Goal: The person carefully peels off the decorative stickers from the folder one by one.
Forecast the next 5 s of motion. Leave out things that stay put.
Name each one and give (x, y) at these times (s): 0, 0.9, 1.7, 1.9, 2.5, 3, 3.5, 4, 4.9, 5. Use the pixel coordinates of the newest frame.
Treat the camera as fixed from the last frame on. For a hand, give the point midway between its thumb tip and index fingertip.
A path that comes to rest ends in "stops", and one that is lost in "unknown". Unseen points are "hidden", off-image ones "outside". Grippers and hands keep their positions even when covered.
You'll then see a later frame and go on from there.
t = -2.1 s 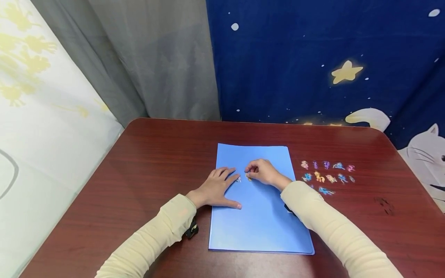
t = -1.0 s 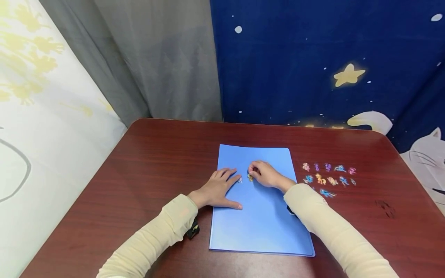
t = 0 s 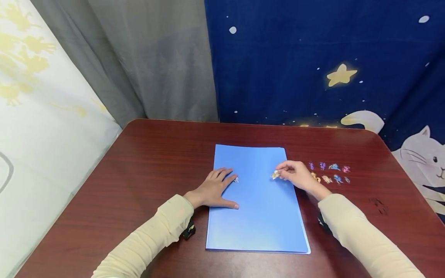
yellow-orange cartoon sticker: (275, 175) (333, 182) (333, 189) stops
right hand: (274, 171) (333, 181) (336, 189) (335, 190) (336, 192) (337, 193) (291, 176) (242, 177) (230, 176) (230, 177)

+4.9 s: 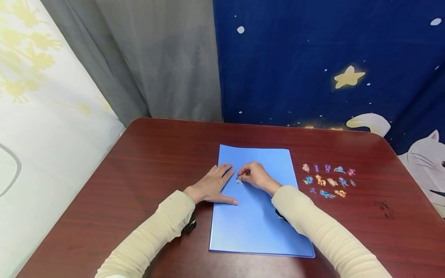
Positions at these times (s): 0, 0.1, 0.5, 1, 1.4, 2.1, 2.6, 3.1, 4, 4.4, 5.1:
white and purple cartoon sticker: (238, 181) (238, 181) (239, 181) (239, 181) (239, 181) (239, 181) (239, 181) (239, 181) (284, 184) (330, 182) (355, 190)
right hand: (235, 177) (234, 177) (235, 178) (236, 178) (234, 178) (235, 178) (236, 179) (236, 180) (284, 184) (329, 183) (354, 191)

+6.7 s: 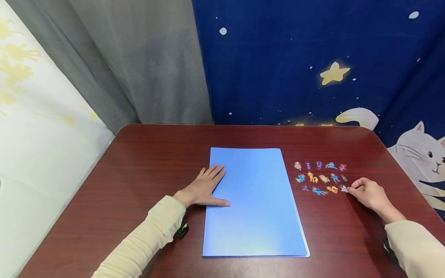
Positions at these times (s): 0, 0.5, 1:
right hand: (348, 190) (351, 191) (321, 174)

